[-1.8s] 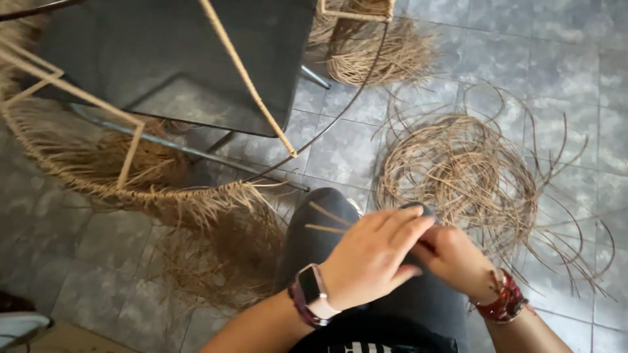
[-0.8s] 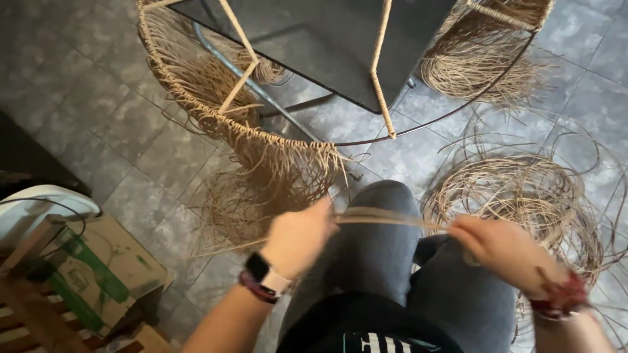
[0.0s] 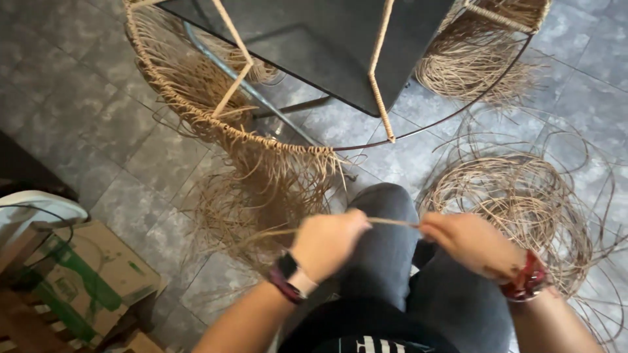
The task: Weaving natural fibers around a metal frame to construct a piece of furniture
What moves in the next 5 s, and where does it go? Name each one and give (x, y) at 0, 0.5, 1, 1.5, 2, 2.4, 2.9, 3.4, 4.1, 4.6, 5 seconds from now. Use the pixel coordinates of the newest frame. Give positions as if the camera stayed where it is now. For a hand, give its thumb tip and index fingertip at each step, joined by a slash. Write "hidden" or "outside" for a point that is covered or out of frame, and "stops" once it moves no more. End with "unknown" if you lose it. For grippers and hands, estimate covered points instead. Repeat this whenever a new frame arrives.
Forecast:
long tan fiber strand: (392, 223) (383, 212) (373, 203) (383, 126) (368, 168) (371, 172) (380, 163) (375, 169) (368, 187) (353, 181) (349, 182)
left hand: (366, 228)/(358, 226) (314, 199)/(301, 205) (300, 204)/(289, 210) (347, 194)/(354, 180) (361, 165)/(350, 148) (380, 209)/(372, 216) (375, 153)/(367, 147) (376, 177)/(375, 172) (375, 232)/(376, 245) (366, 230)/(370, 248) (359, 243)/(352, 250)
right hand: (423, 231)/(422, 232) (452, 239)/(464, 256) (447, 222)/(462, 225) (404, 140)/(399, 126) (365, 145)/(358, 141) (377, 191)/(366, 183) (384, 173)/(382, 168) (384, 173)/(377, 180) (371, 184)/(367, 177) (359, 181)/(354, 176) (357, 183)/(350, 178)

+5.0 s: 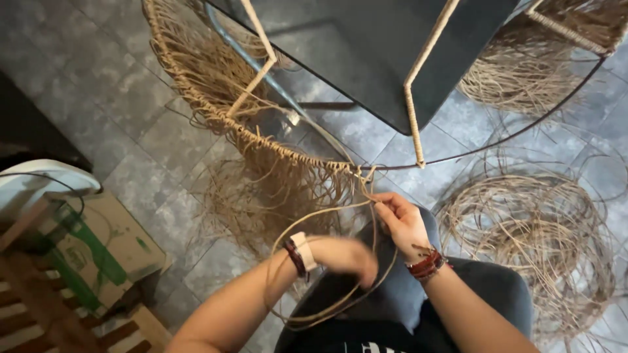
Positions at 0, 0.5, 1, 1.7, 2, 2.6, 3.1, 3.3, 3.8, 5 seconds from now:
long tan fiber strand: (368, 204) (359, 204) (359, 204) (364, 193) (369, 182) (359, 186) (368, 195) (366, 192) (362, 210) (371, 192)
left hand: (371, 272)/(362, 277) (348, 266)/(340, 261) (348, 241)/(337, 253) (360, 177)/(352, 179) (367, 149)/(357, 155) (342, 129)/(353, 146) (337, 112)/(350, 134) (345, 144)/(356, 165) (334, 205)/(353, 210) (358, 177)/(382, 184)
right hand: (376, 207)/(369, 200) (370, 209)/(366, 201) (370, 212)/(366, 205) (372, 211)/(368, 202) (379, 204)/(373, 200) (369, 219)/(366, 235) (374, 227)/(380, 248) (372, 232)/(373, 253) (358, 268)/(368, 274) (375, 181)/(371, 177)

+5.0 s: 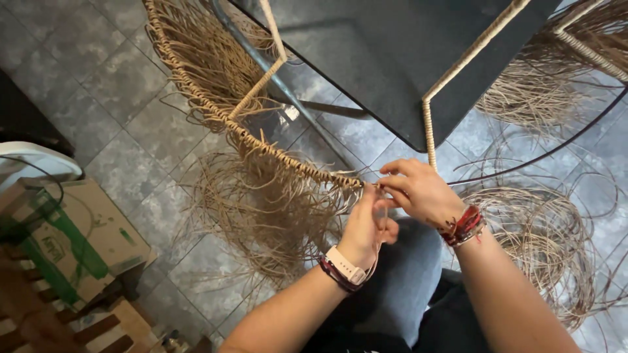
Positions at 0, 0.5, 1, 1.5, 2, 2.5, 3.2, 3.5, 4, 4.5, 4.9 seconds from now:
long tan fiber strand: (379, 201) (376, 201) (372, 198) (380, 201) (377, 196) (364, 190) (352, 184) stops
left hand: (367, 184)/(390, 192) (369, 190)/(386, 201) (366, 186)/(374, 214) (374, 187)/(384, 199) (370, 193)/(381, 205) (364, 202)/(363, 200) (350, 190)/(347, 166) (348, 186)/(346, 170) (410, 229)/(410, 225) (588, 284)/(588, 284) (552, 275)/(548, 277)
right hand: (383, 189)/(379, 185) (377, 192)/(373, 180) (380, 189)/(368, 175) (383, 191)/(374, 183) (383, 190)/(370, 182) (368, 192)/(372, 188) (359, 188)/(365, 189) (361, 187)/(368, 185) (397, 212)/(394, 185) (543, 289)/(555, 274) (492, 290)/(492, 288)

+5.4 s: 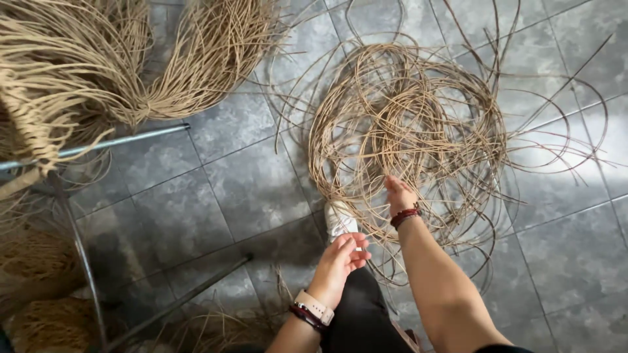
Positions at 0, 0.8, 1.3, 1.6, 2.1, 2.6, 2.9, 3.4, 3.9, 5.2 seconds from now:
long tan fiber strand: (387, 175) (444, 286) (425, 289) outside outside outside outside outside outside outside
left hand: (354, 241)/(364, 237) (438, 328)/(448, 342) (408, 312)/(426, 284) (356, 274)/(356, 273) (325, 294)/(350, 302) (350, 352)/(369, 329) outside outside outside outside
right hand: (389, 178)/(391, 177) (472, 296)/(441, 295) (439, 287)/(434, 302) outside outside outside outside outside outside outside

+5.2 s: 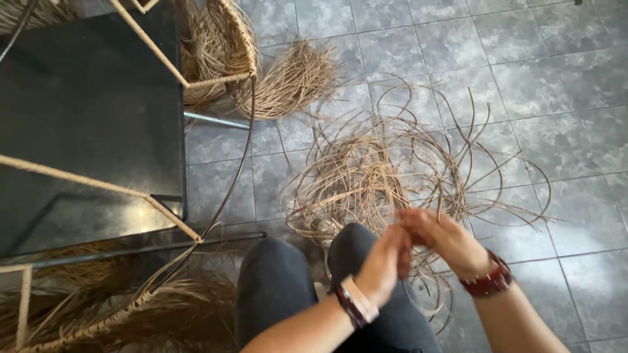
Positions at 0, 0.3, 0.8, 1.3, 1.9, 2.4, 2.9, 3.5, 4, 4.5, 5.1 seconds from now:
long tan fiber strand: (402, 224) (387, 211) (355, 206) (351, 250) (370, 259) (361, 248) (299, 262) (224, 301) (235, 313) (239, 310) (212, 308)
left hand: (399, 229)/(406, 249) (377, 220)/(381, 222) (355, 210)/(370, 227) (325, 208)/(345, 212) (356, 250)/(369, 249) (348, 279)/(335, 229) (230, 288)/(220, 298) (206, 351)/(185, 342) (214, 346)/(183, 319) (236, 342)/(205, 307) (176, 336)/(180, 339)
right hand: (418, 217)/(395, 218) (394, 213)/(388, 232) (387, 231)/(371, 229) (376, 245)/(366, 258) (370, 268)/(367, 274) (365, 259)/(367, 261) (383, 252)/(386, 259) (306, 279)/(314, 275) (278, 288)/(287, 282) (265, 298)/(274, 291) (246, 292)/(258, 297)

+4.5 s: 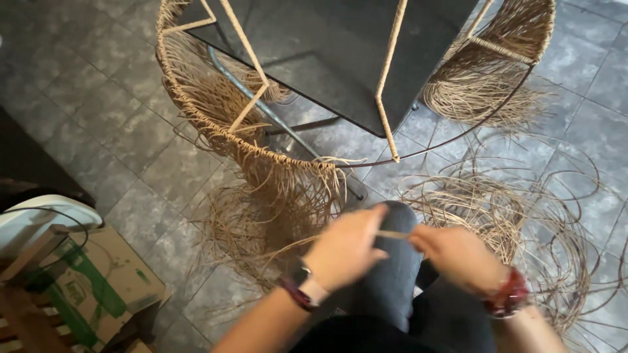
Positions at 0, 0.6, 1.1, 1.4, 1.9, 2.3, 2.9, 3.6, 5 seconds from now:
long tan fiber strand: (392, 234) (377, 215) (373, 212) (374, 212) (368, 178) (378, 182) (387, 181) (374, 192) (358, 201)
left hand: (381, 254)/(379, 210) (346, 212)/(342, 216) (336, 212)/(330, 217) (336, 196)/(338, 180) (369, 187)/(358, 169) (380, 209)/(377, 212) (385, 176)/(381, 173) (381, 211)/(379, 204) (376, 226)/(373, 241)
right hand: (415, 244)/(420, 244) (408, 226)/(409, 238) (416, 221)/(415, 219) (391, 174)/(385, 169) (369, 168)/(374, 161) (383, 209)/(374, 198) (390, 190)/(389, 187) (377, 197)/(379, 193) (376, 197)/(371, 196)

